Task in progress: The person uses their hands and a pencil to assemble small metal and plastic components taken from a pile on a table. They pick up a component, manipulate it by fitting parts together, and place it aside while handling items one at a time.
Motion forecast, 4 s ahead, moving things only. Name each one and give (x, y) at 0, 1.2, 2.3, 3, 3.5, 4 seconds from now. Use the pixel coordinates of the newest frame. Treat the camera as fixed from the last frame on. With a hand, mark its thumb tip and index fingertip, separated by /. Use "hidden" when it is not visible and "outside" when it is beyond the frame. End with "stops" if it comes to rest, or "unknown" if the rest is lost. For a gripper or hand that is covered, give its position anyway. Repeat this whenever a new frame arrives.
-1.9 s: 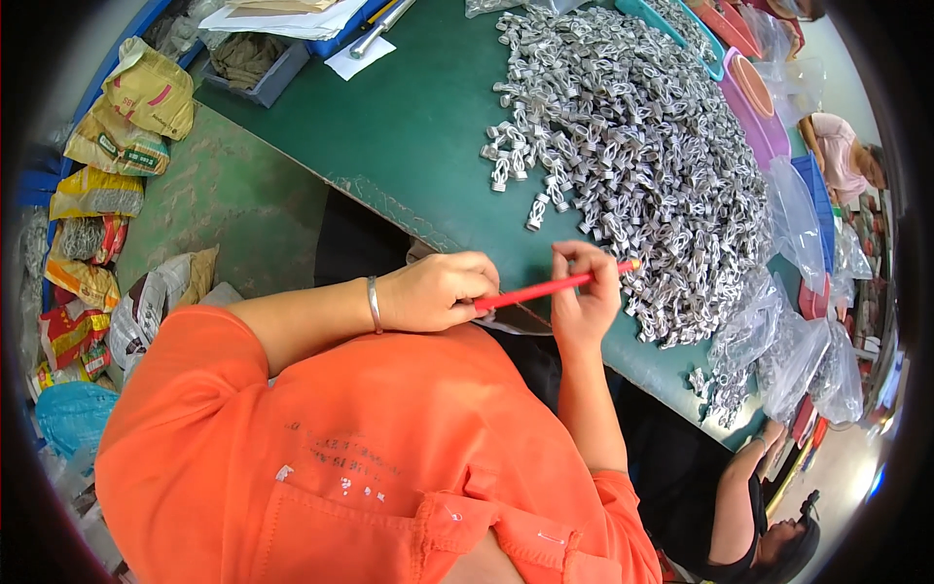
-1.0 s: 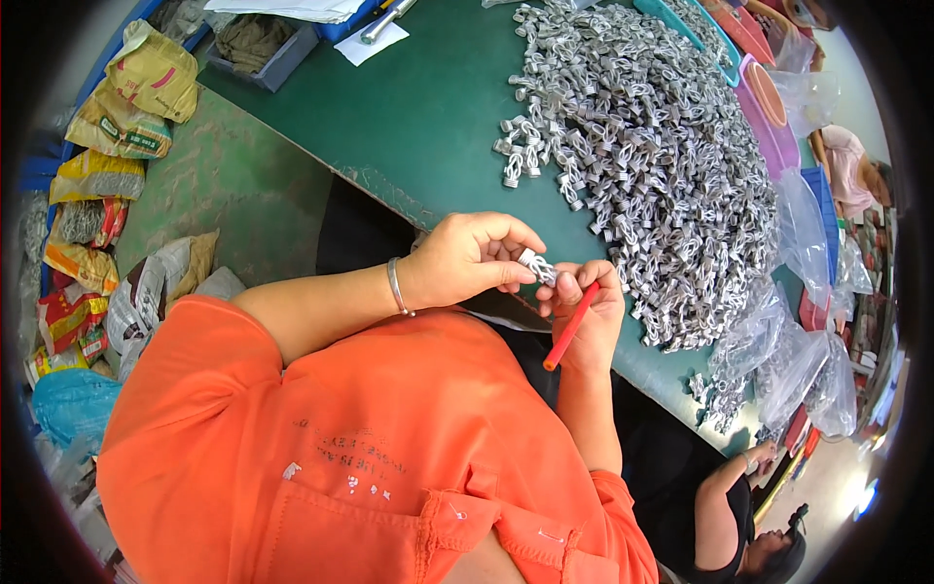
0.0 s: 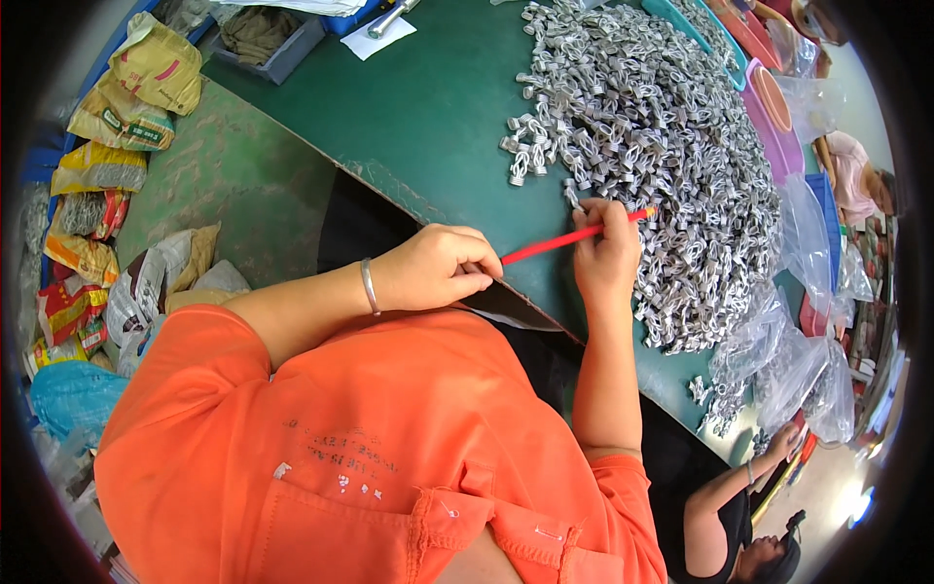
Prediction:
red pencil: (576, 237) (534, 202) (587, 329) (571, 362) (561, 312) (560, 333)
silver knot-shaped metal piece: hidden hidden (578, 280) (548, 306) hidden hidden
silver knot-shaped metal piece: hidden hidden (558, 269) (558, 269) (560, 272) (554, 288)
left hand: (483, 281)/(492, 275) (468, 285)/(479, 275) (523, 290)/(539, 271) (521, 299)/(537, 283) (491, 290)/(503, 283) (524, 295)/(547, 264)
right hand: (581, 219)/(593, 217) (515, 175)/(534, 155) (591, 295)/(606, 311) (560, 326)/(591, 335) (555, 289)/(577, 299) (551, 307)/(580, 313)

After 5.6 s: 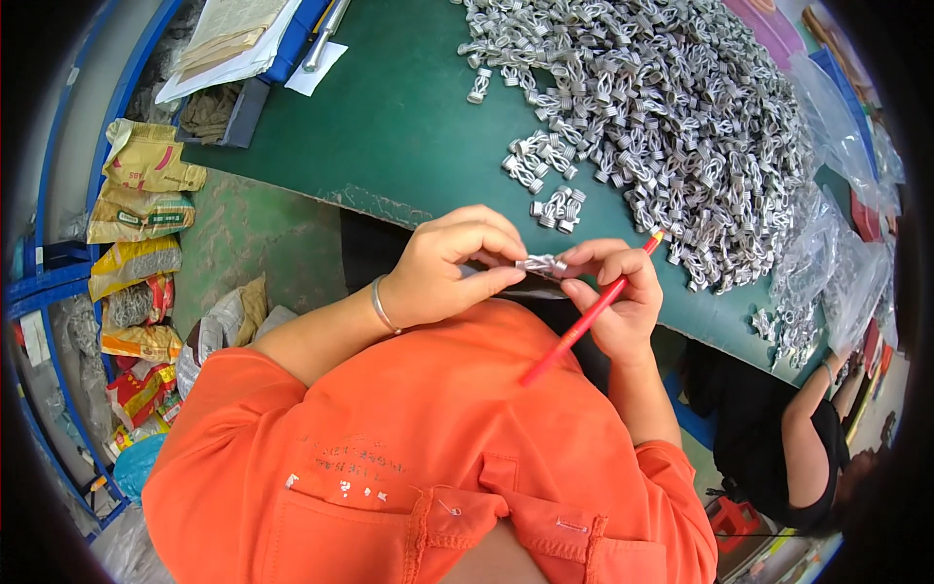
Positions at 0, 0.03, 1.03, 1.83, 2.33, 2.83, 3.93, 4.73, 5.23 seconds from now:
red pencil: (590, 314) (593, 316) (586, 242) (580, 288) (579, 246) (588, 294) (594, 264) (590, 276) (604, 257)
silver knot-shaped metal piece: hidden hidden (559, 200) (545, 248) hidden hidden hidden hidden hidden
silver knot-shaped metal piece: hidden hidden (551, 218) (551, 218) (552, 212) (547, 250) hidden hidden hidden
silver knot-shaped metal piece: hidden hidden hidden (574, 204) (574, 204) (574, 204) (569, 216) (500, 280) hidden
left hand: (512, 272)/(519, 253) (507, 275)/(515, 257) (507, 255)/(515, 235) (519, 263)/(526, 237) (503, 274)/(511, 254) (518, 262)/(529, 244) (502, 263)/(514, 239) (493, 286)/(503, 276) (492, 263)/(498, 259)
right hand: (571, 270)/(608, 274) (573, 271)/(610, 275) (573, 210)/(598, 218) (561, 264)/(592, 258) (572, 226)/(583, 225) (572, 252)/(596, 247) (585, 225)/(607, 236) (552, 244)/(575, 236) (581, 221)/(588, 207)

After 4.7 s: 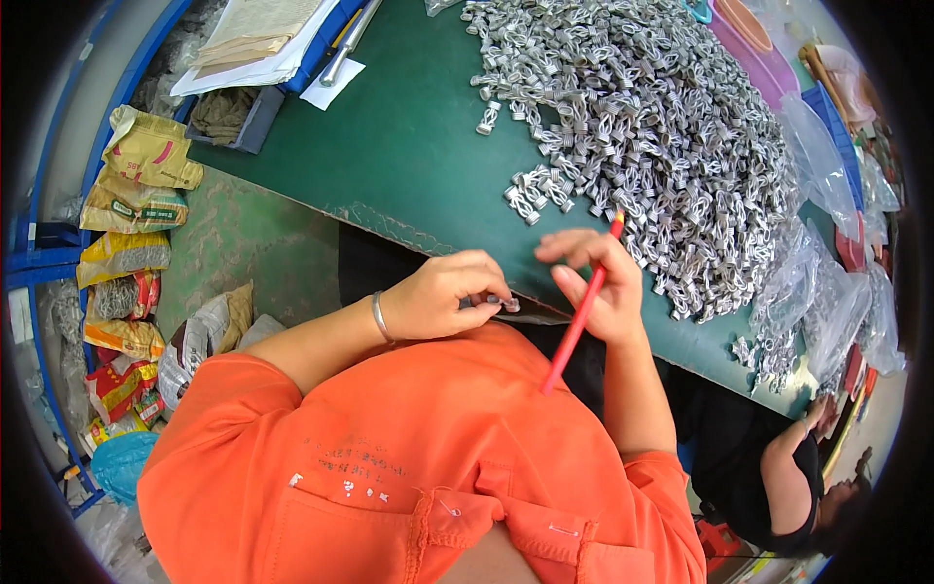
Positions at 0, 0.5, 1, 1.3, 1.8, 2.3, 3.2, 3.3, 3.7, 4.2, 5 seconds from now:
red pencil: (584, 304) (597, 287) (584, 268) (591, 269) (686, 133) (693, 138) (586, 336) (584, 342) (576, 334) (565, 290) (576, 330)
silver knot-shaped metal piece: hidden (570, 218) (574, 220) (577, 224) (625, 115) hidden hidden hidden hidden hidden hidden
silver knot-shaped metal piece: hidden hidden hidden hidden hidden hidden hidden hidden (541, 256) (541, 255) (529, 304)
left hand: (491, 309)/(502, 300) (491, 287)/(497, 284) (511, 252)/(517, 244) (515, 248)/(519, 242) (512, 225)/(515, 208) (513, 211)/(517, 200) (529, 284)/(537, 258) (530, 289)/(539, 263) (530, 303)/(538, 272) (498, 306)/(507, 291) (504, 312)/(511, 295)
right hand: (550, 272)/(572, 266) (578, 253)/(585, 240) (577, 249)/(591, 243) (584, 248)/(599, 244) (657, 111)/(676, 114) (658, 87)/(668, 91) (567, 296)/(594, 300) (575, 294)/(594, 297) (559, 305)/(593, 307) (557, 262)/(573, 275) (557, 306)/(586, 313)

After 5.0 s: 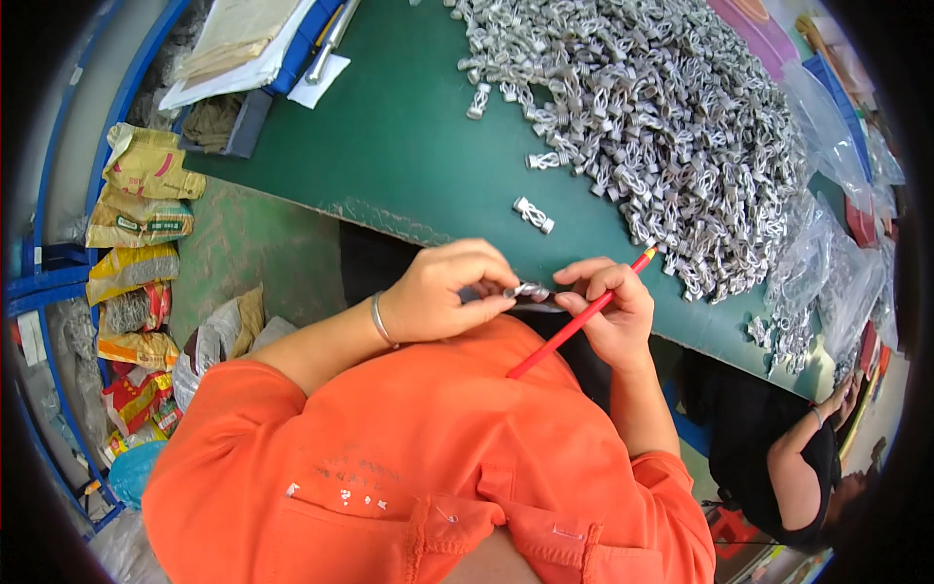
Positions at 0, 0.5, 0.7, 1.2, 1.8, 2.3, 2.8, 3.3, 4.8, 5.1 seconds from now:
red pencil: (582, 317) (576, 275) (584, 291) (574, 216) (576, 260) (579, 290) (596, 129) (550, 251) (612, 332) (590, 255)
silver knot-shaped metal piece: (534, 215) (538, 230) (547, 243) hidden hidden hidden hidden hidden hidden hidden
silver knot-shaped metal piece: (543, 161) (543, 161) (543, 161) (545, 163) (533, 213) (502, 289) hidden hidden hidden hidden
handful of silver metal pieces: hidden hidden hidden hidden hidden hidden (558, 89) (554, 165) (550, 172) (550, 172)
left hand: (506, 302)/(512, 283) (500, 251)/(506, 227) (516, 251)/(526, 223) (500, 292)/(509, 279) (505, 240)/(513, 208) (492, 304)/(498, 296) (550, 144)/(569, 44) (533, 240)/(557, 172) (518, 304)/(526, 289) (511, 295)/(520, 282)
right hand: (561, 293)/(592, 298) (563, 233)/(588, 242) (565, 250)/(592, 257) (577, 198)/(581, 194) (563, 211)/(583, 209) (557, 275)/(584, 266) (580, 117)/(598, 90) (538, 234)/(549, 209) (601, 288)/(628, 300) (602, 240)/(599, 228)

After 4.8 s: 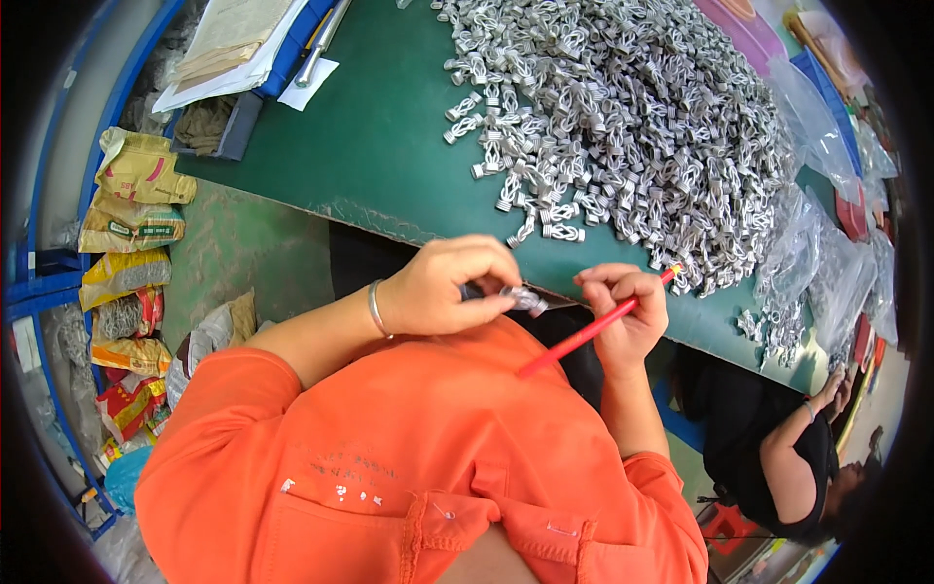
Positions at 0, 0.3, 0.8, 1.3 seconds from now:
red pencil: (598, 324) (575, 249) (578, 257) (589, 280)
silver knot-shaped metal piece: (563, 232) (561, 228) (550, 245) (527, 231)
left hand: (503, 298)/(511, 283) (496, 290)/(506, 277) (529, 258)/(545, 229) (536, 240)/(544, 213)
right hand: (586, 281)/(614, 292) (587, 234)/(583, 222) (574, 235)/(590, 235) (588, 263)/(601, 261)

